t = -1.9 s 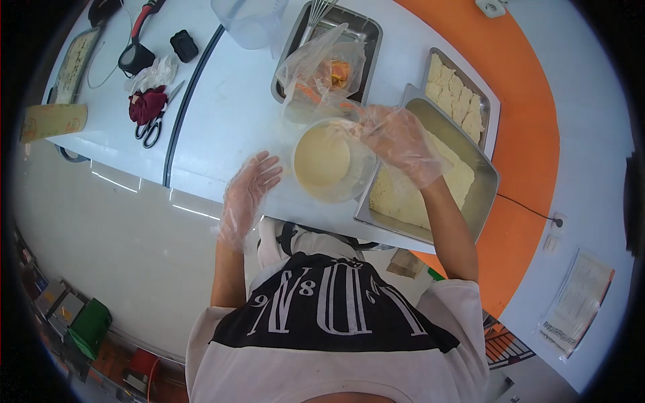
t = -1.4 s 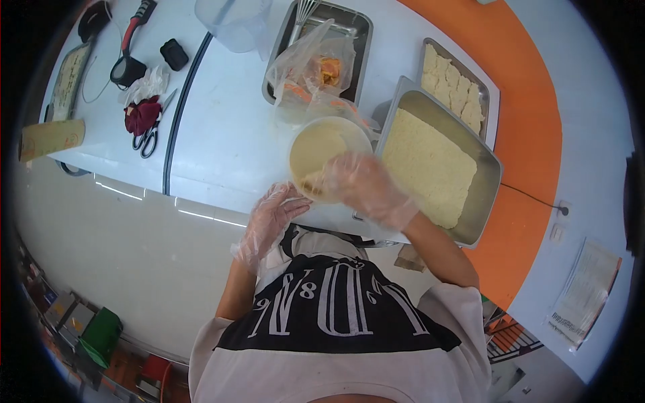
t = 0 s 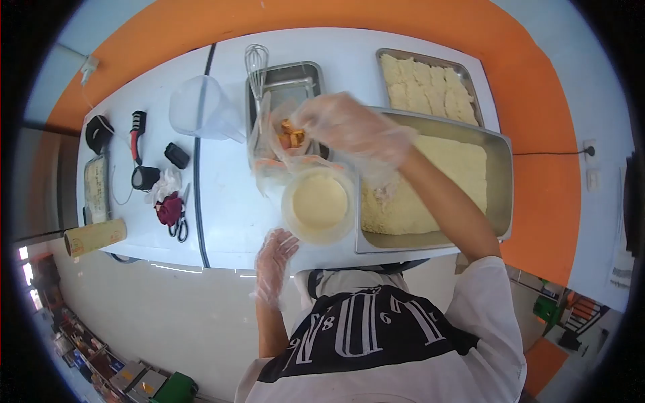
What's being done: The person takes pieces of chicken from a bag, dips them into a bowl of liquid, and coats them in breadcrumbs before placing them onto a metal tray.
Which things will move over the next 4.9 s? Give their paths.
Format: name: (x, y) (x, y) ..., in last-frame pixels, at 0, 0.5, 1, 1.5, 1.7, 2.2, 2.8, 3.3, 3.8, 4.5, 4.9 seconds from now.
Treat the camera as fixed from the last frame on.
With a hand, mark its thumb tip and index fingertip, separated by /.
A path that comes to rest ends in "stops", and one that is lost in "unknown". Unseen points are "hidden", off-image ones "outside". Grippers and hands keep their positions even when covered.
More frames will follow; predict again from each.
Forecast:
marinated chicken piece: hidden hidden (282, 132) (277, 118) (292, 124) (286, 117) (276, 155) (299, 167) (319, 182) (312, 197) (300, 213)
left hand: (271, 231)/(283, 226) (251, 240)/(263, 234) (242, 222)/(253, 211) (262, 134)/(282, 111) (274, 123)/(286, 104) (259, 146)/(274, 131) (277, 163)/(263, 133) (278, 169)/(271, 146) (312, 195)/(288, 159) (331, 208)/(324, 191) (274, 221)/(269, 199)
right hand: (309, 126)/(307, 125) (281, 124)/(277, 113) (279, 130)/(277, 132) (282, 112)/(276, 108) (299, 125)/(296, 108) (291, 111)/(275, 100) (313, 191)/(314, 171) (321, 177)/(323, 160) (323, 185)/(322, 169) (326, 197)/(334, 180) (315, 208)/(319, 191)

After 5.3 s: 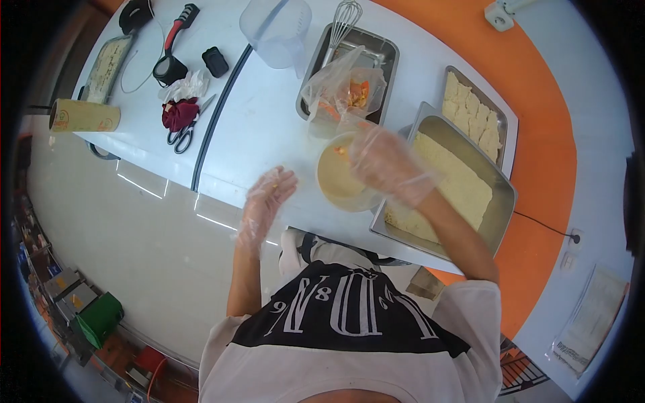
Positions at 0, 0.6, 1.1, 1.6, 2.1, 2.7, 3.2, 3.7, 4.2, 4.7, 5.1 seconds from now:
marinated chicken piece: (344, 152) (333, 179) (337, 179) (340, 175) (361, 149) (358, 143) (346, 160) (437, 172) (437, 193) stops
left hand: (273, 173)/(281, 165) (301, 181)/(309, 179) (307, 184)/(314, 180) (305, 183)/(313, 179) (309, 185)/(317, 178) (310, 187)/(318, 180) (310, 188)/(318, 180) (290, 180)/(294, 177) (310, 178)/(317, 172) (298, 168)/(304, 165) (278, 175)/(285, 173)
right hand: (357, 160)/(364, 154) (336, 191)/(338, 188) (350, 161)/(354, 159) (349, 171)/(355, 166) (369, 154)/(374, 156) (370, 151)/(374, 149) (378, 146)/(385, 146) (496, 192)/(493, 187) (479, 171)/(476, 164) (376, 98)/(371, 94) (340, 89)/(344, 91)

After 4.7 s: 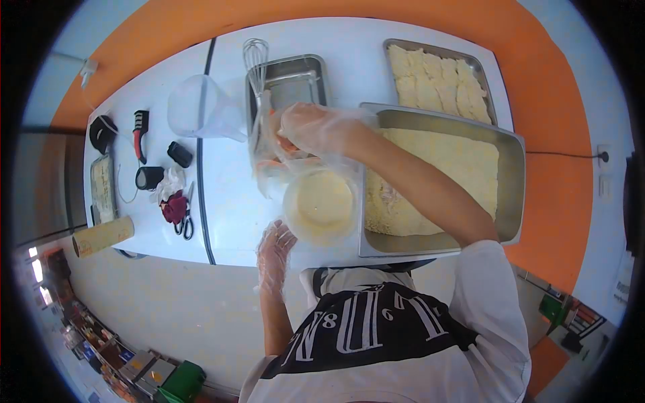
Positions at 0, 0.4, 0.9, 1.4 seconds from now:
left hand: (272, 225)/(281, 217) (261, 235)/(271, 228) (256, 226)/(262, 213) (249, 234)/(258, 221)
right hand: (294, 139)/(293, 134) (274, 138)/(283, 136) (283, 135)/(286, 134) (286, 131)/(290, 130)

